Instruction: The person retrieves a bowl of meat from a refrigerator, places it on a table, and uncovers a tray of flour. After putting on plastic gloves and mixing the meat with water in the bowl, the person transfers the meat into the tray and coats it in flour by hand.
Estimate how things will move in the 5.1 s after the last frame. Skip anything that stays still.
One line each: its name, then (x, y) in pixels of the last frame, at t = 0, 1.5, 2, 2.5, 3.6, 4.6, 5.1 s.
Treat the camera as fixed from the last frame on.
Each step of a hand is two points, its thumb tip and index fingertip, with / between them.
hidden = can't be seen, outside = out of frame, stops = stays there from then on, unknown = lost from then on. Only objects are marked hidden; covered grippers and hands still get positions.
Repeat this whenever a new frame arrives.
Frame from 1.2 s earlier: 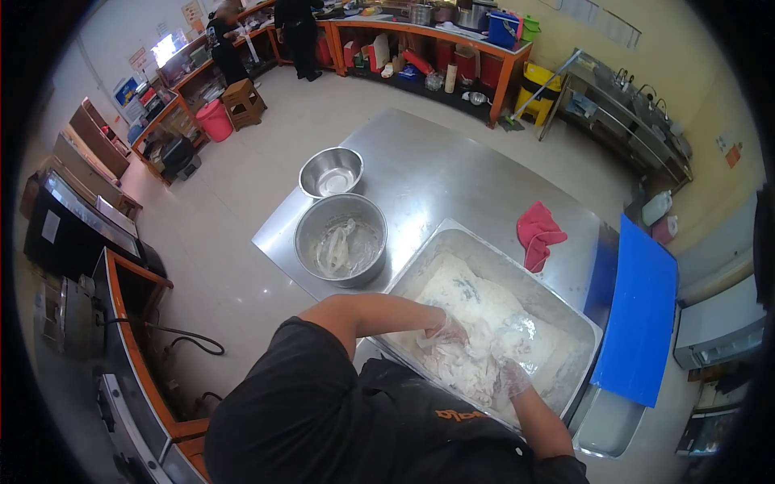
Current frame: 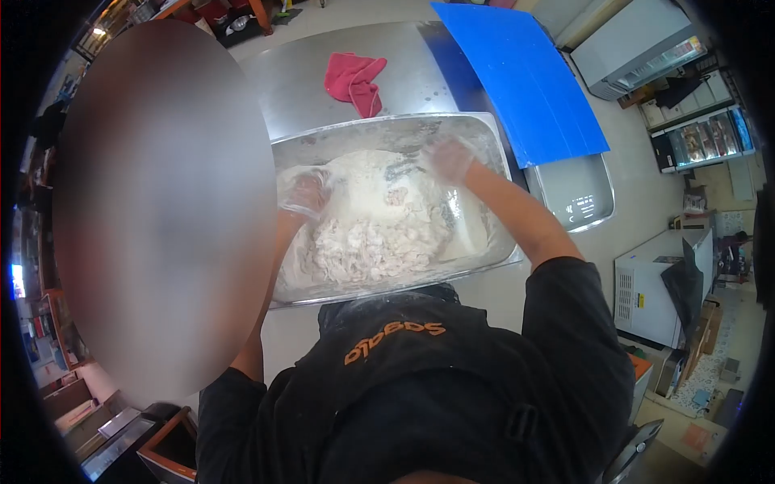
flour-coated meat pieces: (375, 246) (375, 232) (379, 233) (365, 204) (382, 240) (377, 220) (382, 251)
left hand: (332, 197)/(323, 186) (356, 186)/(348, 180) (360, 231)/(362, 230) (343, 231)/(341, 219) (366, 236)/(370, 237) (335, 186)/(322, 179) (348, 231)/(347, 241)
right hand: (426, 177)/(425, 160) (384, 184)/(392, 171) (408, 235)/(398, 228) (407, 209)/(390, 182) (400, 235)/(385, 220) (406, 179)/(399, 158) (421, 232)/(407, 219)

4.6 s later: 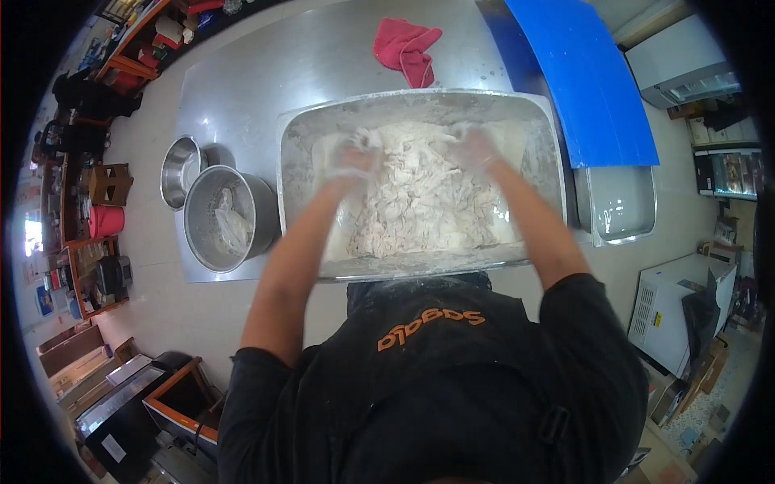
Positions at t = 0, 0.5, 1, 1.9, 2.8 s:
flour-coated meat pieces: (418, 200) (419, 231) (407, 184) (407, 214) (409, 178)
left hand: (377, 158)/(364, 149) (387, 207)/(383, 216) (377, 181)/(371, 175) (362, 196)/(356, 191) (387, 190)/(373, 167)
right hand: (454, 161)/(449, 137) (462, 218)/(449, 201) (440, 181)/(440, 153) (446, 197)/(442, 183) (442, 183)/(450, 167)

